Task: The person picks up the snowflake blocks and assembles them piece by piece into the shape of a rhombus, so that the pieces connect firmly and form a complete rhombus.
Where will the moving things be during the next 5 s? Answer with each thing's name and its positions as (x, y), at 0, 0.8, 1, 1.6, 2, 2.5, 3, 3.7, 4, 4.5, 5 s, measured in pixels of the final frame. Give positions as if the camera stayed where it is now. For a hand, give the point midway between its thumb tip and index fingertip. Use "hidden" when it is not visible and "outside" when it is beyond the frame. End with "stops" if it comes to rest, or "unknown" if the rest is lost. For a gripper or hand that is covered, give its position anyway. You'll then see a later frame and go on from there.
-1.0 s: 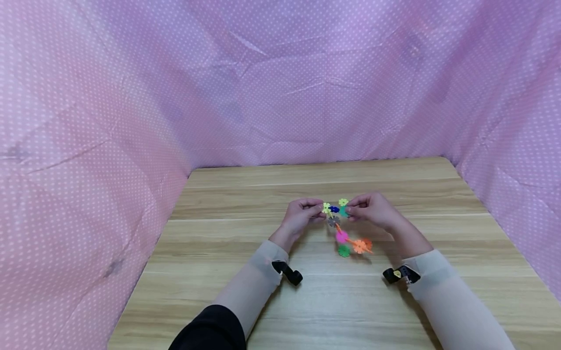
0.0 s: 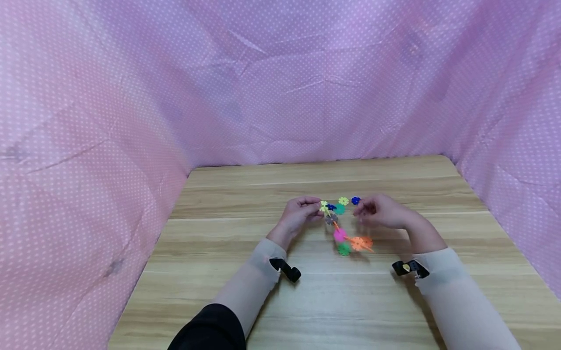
teal snowflake block: (340, 209) (340, 208) (340, 207) (341, 208) (339, 205) (337, 203) (337, 204) (337, 206) (336, 207) (339, 209) (332, 220)
orange snowflake block: (366, 242) (361, 227) (362, 226) (353, 208) (350, 206) (347, 204) (345, 204) (344, 206) (344, 206) (347, 206) (337, 213)
left hand: (320, 205) (319, 204) (319, 204) (320, 203) (319, 203) (317, 202) (318, 203) (318, 204) (318, 205) (322, 209) (330, 216)
right hand: (357, 220) (361, 230) (363, 228) (355, 208) (353, 207) (349, 207) (346, 206) (344, 207) (344, 208) (345, 208) (339, 212)

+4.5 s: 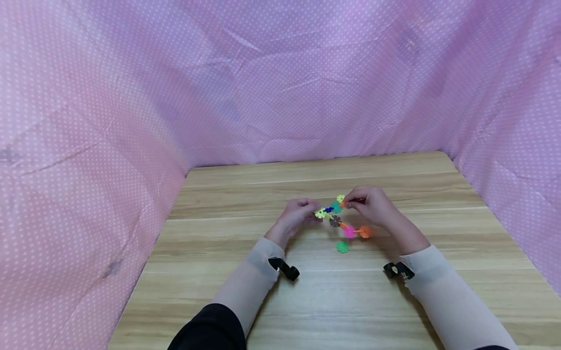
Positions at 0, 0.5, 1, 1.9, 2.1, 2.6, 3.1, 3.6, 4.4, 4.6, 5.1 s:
teal snowflake block: (337, 207) (330, 218) (329, 216) (328, 214) (327, 214) (327, 214) (327, 215) (329, 218) (326, 215) stops
orange snowflake block: (345, 204) (335, 211) (335, 210) (333, 208) (334, 207) (332, 207) (333, 208) (334, 211) (331, 208) stops
gray snowflake block: hidden hidden (362, 205) (364, 206) (363, 207) (353, 204) (345, 205) (340, 206) (338, 203) stops
right hand: (343, 206) (337, 210) (362, 205) (364, 209) (364, 208) (353, 203) (346, 202) (341, 206) (347, 199) (358, 201) (364, 208)

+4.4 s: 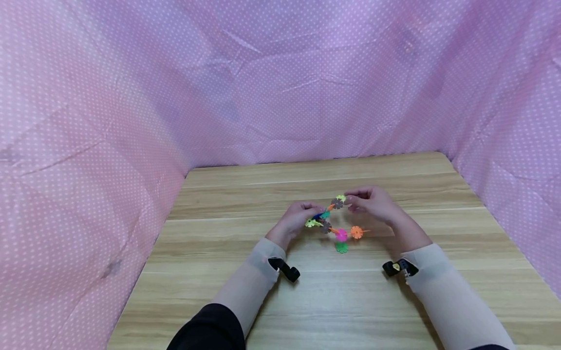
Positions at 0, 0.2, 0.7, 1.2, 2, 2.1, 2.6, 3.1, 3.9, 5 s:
multicolored snowflake block chain: (334, 230) (334, 230) (333, 228) (333, 228) (333, 229) (333, 229) (330, 237) (329, 238) (321, 243) (325, 238)
teal snowflake block: (325, 215) (325, 214) (323, 213) (324, 213) (324, 214) (323, 214) (317, 223) stops
orange snowflake block: (330, 208) (329, 207) (328, 206) (328, 206) (328, 207) (328, 207) (322, 215) stops
gray snowflake block: (337, 203) (336, 202) (335, 201) (335, 201) (335, 202) (335, 202) (327, 210) (326, 212) (325, 215) (324, 210)
red snowflake block: hidden hidden (363, 209) (358, 202) (344, 201) (344, 200) (335, 207) (334, 210) (334, 216) (333, 210)
green snowflake block: (341, 247) (341, 247) (341, 247) (341, 247) (341, 247) (341, 247) (341, 247) (341, 247) (341, 247) (346, 223)
right hand: (346, 200) (357, 202) (363, 208) (357, 207) (343, 204) (342, 205) (334, 212) (331, 214) (339, 227) (347, 226)

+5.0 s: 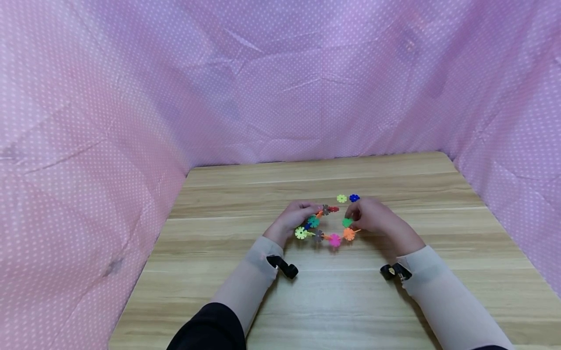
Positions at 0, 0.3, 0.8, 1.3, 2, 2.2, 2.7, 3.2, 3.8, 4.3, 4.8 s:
green snowflake block: (347, 223) (348, 219) (343, 204) (342, 204) (340, 204) (339, 203) (338, 203) (340, 204) (338, 203) (338, 204) (338, 209)
blue snowflake block: (354, 197) (354, 197) (354, 197) (354, 197) (354, 197) (354, 197) (357, 206) (358, 209) (349, 203) (347, 203) (347, 209)
right hand: (348, 226) (350, 219) (347, 203) (344, 204) (343, 203) (354, 198) (359, 209) (359, 210) (352, 203) stops

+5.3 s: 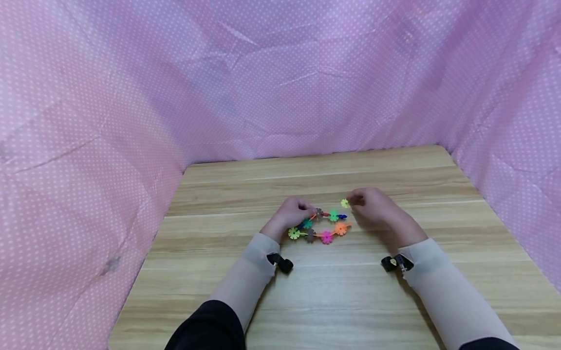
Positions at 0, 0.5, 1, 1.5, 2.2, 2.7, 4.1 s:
yellow snowflake block: (345, 203) (349, 208) (350, 210) (348, 213) (347, 215) (345, 216) (342, 219)
left hand: (315, 213) (322, 210) (323, 218) (322, 218) (323, 219) (324, 214) (338, 227)
right hand: (349, 203) (348, 209) (351, 210) (350, 212) (347, 213) (344, 214) (342, 216)

